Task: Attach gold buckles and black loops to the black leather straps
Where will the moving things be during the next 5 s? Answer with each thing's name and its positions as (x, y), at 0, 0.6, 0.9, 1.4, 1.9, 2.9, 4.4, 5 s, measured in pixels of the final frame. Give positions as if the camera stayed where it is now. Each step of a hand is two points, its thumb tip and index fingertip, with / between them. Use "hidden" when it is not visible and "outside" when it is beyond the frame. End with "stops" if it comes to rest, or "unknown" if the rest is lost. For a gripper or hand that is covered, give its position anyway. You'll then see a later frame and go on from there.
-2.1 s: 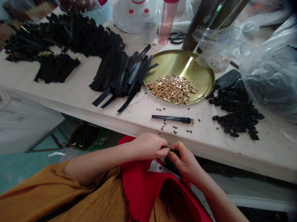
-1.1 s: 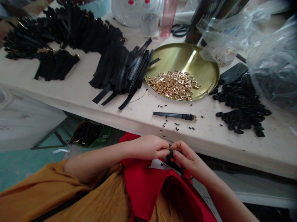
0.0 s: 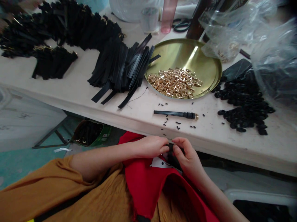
black leather strap with gold buckle: (171, 147) (172, 150) (171, 151) (172, 148) (172, 153) (175, 153) (173, 154) (175, 150)
left hand: (168, 149)/(165, 152) (169, 154)/(163, 159) (168, 157)/(166, 162) (171, 150)/(166, 155) (172, 154)/(166, 160) (172, 158)/(169, 161) (176, 155)/(172, 163) (172, 157)/(171, 159)
right hand: (174, 146)/(173, 143) (174, 154)/(170, 146) (175, 155)/(170, 149) (176, 149)/(176, 148) (176, 154)/(174, 157) (180, 149)/(178, 149) (180, 152)/(175, 149) (180, 146)/(176, 143)

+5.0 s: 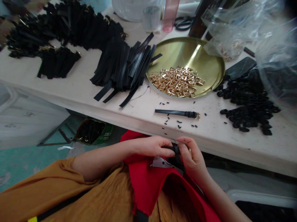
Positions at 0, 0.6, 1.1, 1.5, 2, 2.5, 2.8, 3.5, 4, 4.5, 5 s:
black leather strap with gold buckle: (175, 149) (175, 151) (173, 155) (173, 148) (173, 155) (171, 154) (172, 153) (172, 155) (173, 154) stops
left hand: (173, 156)/(171, 158) (175, 153)/(167, 159) (175, 153)/(169, 160) (170, 152)/(166, 153) (172, 157)/(165, 159) (170, 157)/(164, 156) (170, 156)/(165, 156) (170, 154)/(164, 161) (172, 159)/(167, 158) (171, 155)/(169, 155) (173, 158)/(171, 159)
right hand: (181, 145)/(177, 142) (180, 147)/(176, 144) (178, 151)/(173, 148) (180, 150)/(176, 150) (177, 155)/(175, 159) (174, 157)/(173, 159) (175, 157)/(173, 159) (175, 158)/(172, 159) (177, 157)/(174, 159) (177, 155)/(175, 155) (177, 157)/(173, 159)

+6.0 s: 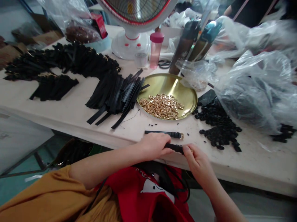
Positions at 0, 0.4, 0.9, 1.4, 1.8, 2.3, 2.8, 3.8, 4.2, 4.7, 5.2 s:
black leather strap with gold buckle: (174, 147) (169, 137) (166, 130) (163, 125) (155, 131) (165, 143) (165, 126) stops
black leather strap: hidden hidden hidden (122, 81) (140, 109) (131, 154) (156, 143) (164, 132) (164, 136) (157, 122) (155, 122)
small black loop: hidden hidden hidden hidden hidden hidden hidden (180, 129) (172, 134) hidden hidden
left hand: (171, 151)/(168, 146) (160, 138)/(161, 133) (127, 99)/(125, 98) (122, 83)/(121, 85) (137, 114)/(138, 113) (140, 147)/(145, 138) (166, 136)/(167, 133) (169, 132)/(170, 137) (168, 139)/(171, 139) (162, 121)/(162, 125) (164, 119)/(162, 121)
right hand: (182, 147)/(180, 152) (177, 145)/(184, 134) unknown

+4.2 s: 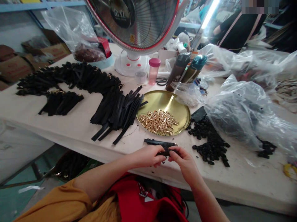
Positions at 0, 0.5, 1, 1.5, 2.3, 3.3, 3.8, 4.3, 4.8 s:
black leather strap: (160, 154) (154, 141) (152, 141) (153, 153) (156, 152) (156, 159) (155, 159) (157, 162) (160, 162)
gold buckle: hidden (174, 129) (171, 133) (163, 153) (171, 149) (158, 159) (158, 161) (157, 162) (160, 161)
left hand: (164, 157)/(167, 157) (159, 140)/(159, 143) (160, 140)/(159, 141) (162, 154)/(159, 155) (156, 155)/(158, 154) (158, 160)/(154, 165) (159, 161)/(156, 165) (159, 164)/(157, 168) (164, 164)/(156, 167)
right hand: (171, 151)/(170, 149) (173, 132)/(172, 131) (171, 133)/(170, 134) (163, 155)/(163, 148) (171, 150)/(171, 145) (159, 162)/(159, 157) (160, 162)/(162, 156) (161, 163)/(160, 162) (163, 162)/(164, 163)

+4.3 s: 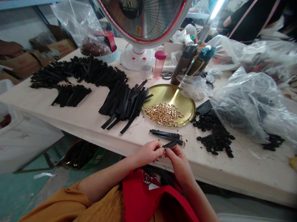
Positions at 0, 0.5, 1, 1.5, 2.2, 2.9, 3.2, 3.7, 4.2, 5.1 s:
black leather strap: (162, 149) (165, 148) (167, 143) (162, 143) (160, 142) (162, 141) (159, 142) (161, 144) (165, 145) (164, 140)
small black loop: hidden hidden (200, 137) (193, 128) (190, 124) (186, 127) stops
small black loop: hidden hidden hidden hidden hidden hidden hidden (195, 128) (192, 132) (171, 140)
left hand: (164, 150)/(163, 153) (169, 150)/(162, 153) (171, 145)/(170, 147) (167, 145)/(164, 148) (165, 143)/(163, 146) (165, 142)/(164, 145) (163, 144)/(162, 147) (164, 147)/(163, 149) (169, 146)/(168, 148) (166, 140)/(167, 141)
right hand: (166, 149)/(165, 149) (168, 148)/(169, 149) (203, 138)/(202, 138) (196, 129)/(194, 128) (196, 125)/(195, 126) (195, 124)/(190, 120) (209, 130)/(206, 126) (196, 130)/(196, 130) (193, 132)/(190, 129) (173, 140)/(170, 140)

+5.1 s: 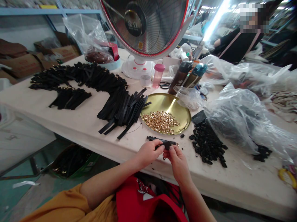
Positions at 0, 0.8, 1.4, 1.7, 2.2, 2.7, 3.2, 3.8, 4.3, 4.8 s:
black leather strap: (161, 147) (161, 149) (163, 155) (163, 158) (163, 157) (165, 158) (166, 156) (165, 158) (164, 155) (164, 160)
small black loop: (168, 147) (168, 148) (167, 154) (166, 157) (167, 156) (168, 157) (168, 155) (167, 157) (168, 155) (169, 161)
left hand: (163, 147)/(164, 149) (163, 150)/(165, 151) (161, 157)/(159, 161) (160, 159)/(159, 163) (163, 157)/(162, 161) (166, 161)/(165, 164) (166, 158)/(165, 162) (165, 160)/(164, 163) (163, 159)/(163, 153) (165, 159)/(160, 160)
right hand: (170, 147)/(167, 148) (170, 148)/(169, 147) (169, 154)/(169, 156) (168, 156)/(168, 157) (169, 156)/(168, 154) (170, 156)/(165, 154) (171, 154)/(167, 152) (169, 158)/(167, 159) (171, 156)/(166, 157) (167, 161)/(165, 158)

